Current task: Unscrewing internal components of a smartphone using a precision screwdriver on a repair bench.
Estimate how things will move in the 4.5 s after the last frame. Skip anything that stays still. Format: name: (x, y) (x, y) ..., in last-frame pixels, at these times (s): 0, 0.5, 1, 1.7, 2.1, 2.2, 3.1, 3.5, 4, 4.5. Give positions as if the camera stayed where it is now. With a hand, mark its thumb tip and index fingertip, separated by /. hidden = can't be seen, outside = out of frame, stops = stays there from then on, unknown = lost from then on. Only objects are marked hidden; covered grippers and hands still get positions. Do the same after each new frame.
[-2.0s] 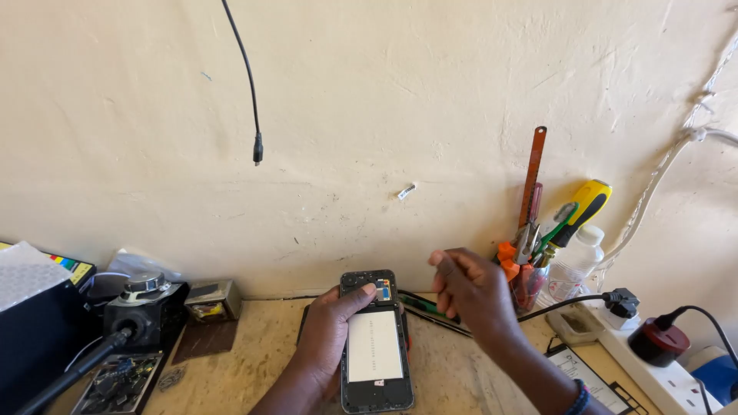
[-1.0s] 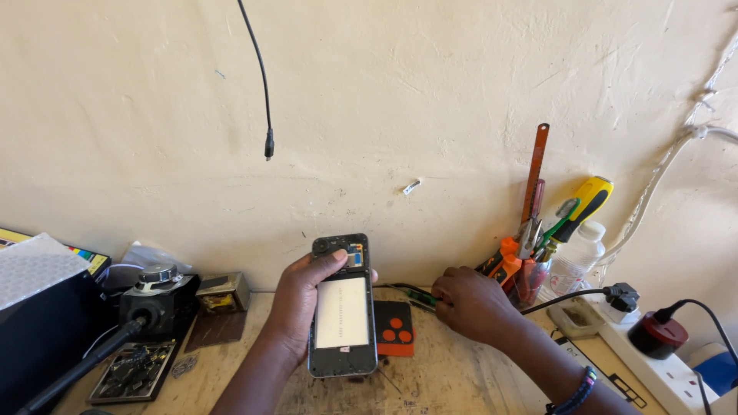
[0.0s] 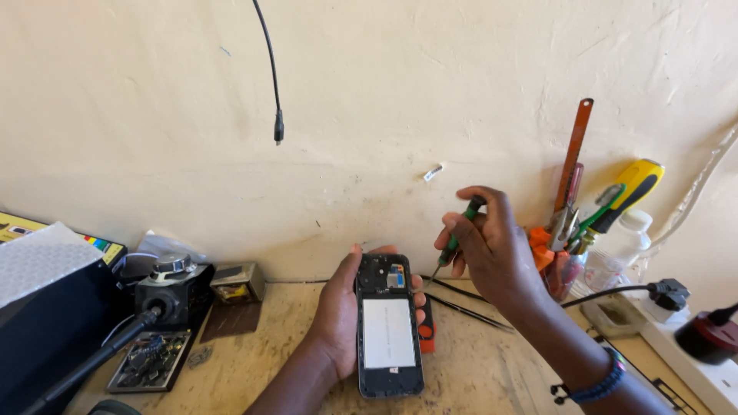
opened black smartphone: (387, 326) (384, 327) (383, 327) (382, 327) (387, 323) (405, 323) (422, 291) (414, 293) (407, 294) (405, 293)
green precision screwdriver: (452, 244) (436, 263) (439, 264) (435, 269) (429, 255) (388, 241) hidden hidden hidden hidden
left hand: (359, 245)/(397, 253) (346, 246)/(390, 255) (346, 244)/(392, 252) (345, 244)/(392, 253) (347, 247)/(387, 257) (364, 246)/(411, 257) (384, 228)/(424, 234) (374, 234)/(413, 240) (365, 240)/(403, 246) (364, 240)/(402, 246)
right hand: (450, 214)/(458, 200) (427, 249)/(440, 237) (429, 254)/(442, 243) (425, 261)/(440, 254) (423, 248)/(428, 236) (405, 242)/(397, 231) (212, 275)/(221, 263) (213, 279)/(220, 268) (228, 279)/(224, 282) (223, 281)/(215, 274)

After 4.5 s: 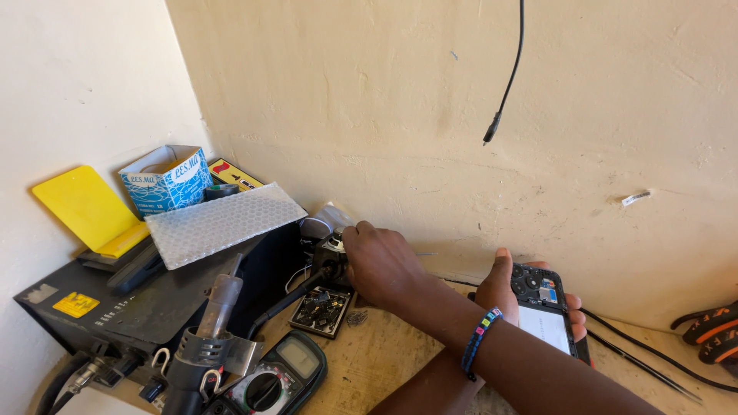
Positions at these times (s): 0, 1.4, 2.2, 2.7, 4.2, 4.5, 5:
opened black smartphone: (542, 319) (529, 340) (503, 312) (524, 336) (521, 336) stops
green precision screwdriver: hidden (412, 227) (563, 320) (682, 276) (612, 305) (608, 308) (606, 303)
left hand: (501, 253)/(547, 268) (495, 244)/(538, 271) (485, 224)/(544, 282) (502, 243)/(568, 303) (496, 247)/(552, 296) (497, 248)/(548, 298) (499, 253)/(550, 301)
right hand: (362, 261)/(357, 253) (411, 235)/(396, 232) (559, 333)/(548, 336) (657, 263)/(626, 289) (610, 295)/(608, 293) (609, 301)/(599, 299) (606, 293)/(589, 264)

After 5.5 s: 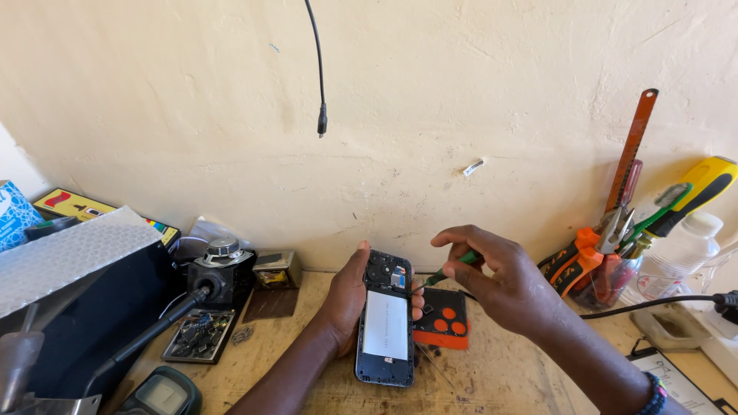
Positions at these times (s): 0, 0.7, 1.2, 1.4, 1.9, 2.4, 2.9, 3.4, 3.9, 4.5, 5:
green precision screwdriver: (447, 271) (451, 272) (447, 274) (446, 269) (447, 268) (447, 272) (462, 266) (457, 274) stops
left hand: (362, 240)/(415, 278) (363, 239)/(413, 275) (363, 239)/(416, 279) (363, 239)/(418, 282) (361, 238)/(420, 285) (362, 238)/(417, 280) (355, 234)/(405, 269) (357, 232)/(409, 268) (355, 228)/(408, 261) (365, 235)/(414, 277) (366, 236)/(412, 278)
right hand: (447, 264)/(433, 246) (446, 254)/(444, 256) (441, 264)/(442, 255) (446, 274)/(444, 260) (426, 275)/(450, 257) (454, 277)/(444, 263) (472, 270)/(463, 257) (464, 275)/(454, 268) stops

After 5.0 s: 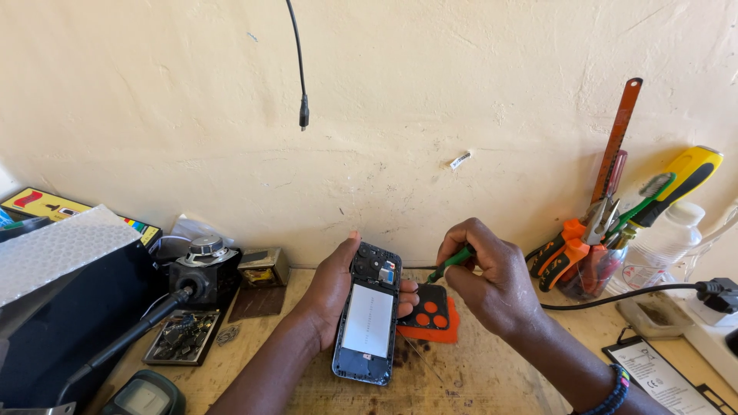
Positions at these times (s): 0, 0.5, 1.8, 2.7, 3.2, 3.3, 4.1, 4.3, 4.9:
opened black smartphone: (369, 314) (369, 314) (369, 314) (367, 312) (364, 311) (365, 312) (363, 310) (355, 307) (364, 313)
left hand: (355, 231)/(401, 272) (356, 231)/(407, 274) (356, 230)/(406, 272) (356, 227)/(405, 270) (354, 228)/(403, 268) (355, 228)/(402, 270) (353, 226)/(401, 268) (349, 227)/(391, 260) (355, 229)/(404, 274)
right hand: (453, 269)/(443, 262) (451, 266)/(451, 252) (437, 256)/(433, 241) (462, 260)/(439, 244) (435, 253)/(444, 245) (435, 258)/(441, 251) (442, 255)/(443, 245) (445, 266)/(444, 253) (444, 272)/(439, 266)

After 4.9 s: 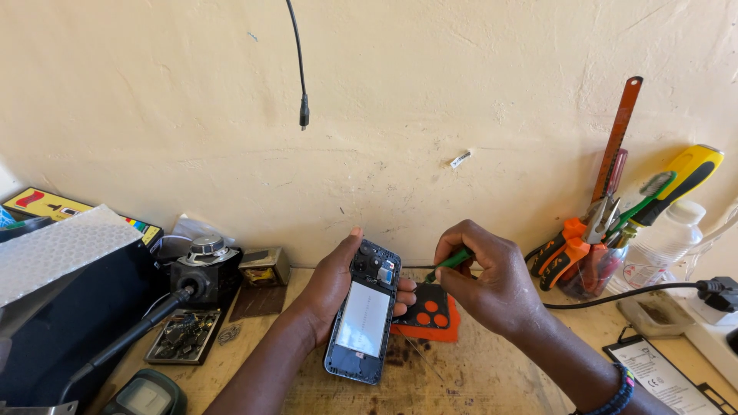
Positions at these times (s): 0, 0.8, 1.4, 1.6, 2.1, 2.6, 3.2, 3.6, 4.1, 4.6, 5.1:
green precision screwdriver: (442, 267) (447, 250) (440, 250) (444, 248) (447, 249) (439, 247) (445, 249) stops
right hand: (444, 271)/(439, 264) (443, 249)/(450, 245) (436, 253)/(440, 249) (443, 238)/(443, 238) (447, 233)/(446, 230) (443, 241)/(429, 230) (448, 235)/(450, 238) (446, 237)/(451, 237) (444, 242)/(452, 236) (448, 246)/(451, 241) (451, 247)/(458, 245)

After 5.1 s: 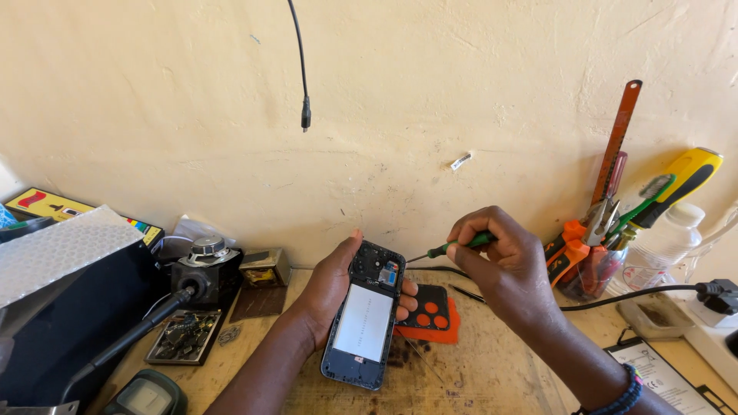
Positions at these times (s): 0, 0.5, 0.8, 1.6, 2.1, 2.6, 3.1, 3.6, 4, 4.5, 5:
right hand: (451, 249)/(458, 248) (450, 249)/(459, 250) (446, 252)/(455, 253) (434, 250)/(435, 239) (429, 223)/(429, 225) (435, 231)/(433, 232) (437, 241)/(430, 227) (438, 250)/(434, 236) (441, 246)/(435, 235) (457, 248)/(449, 236) (454, 261)/(443, 255)

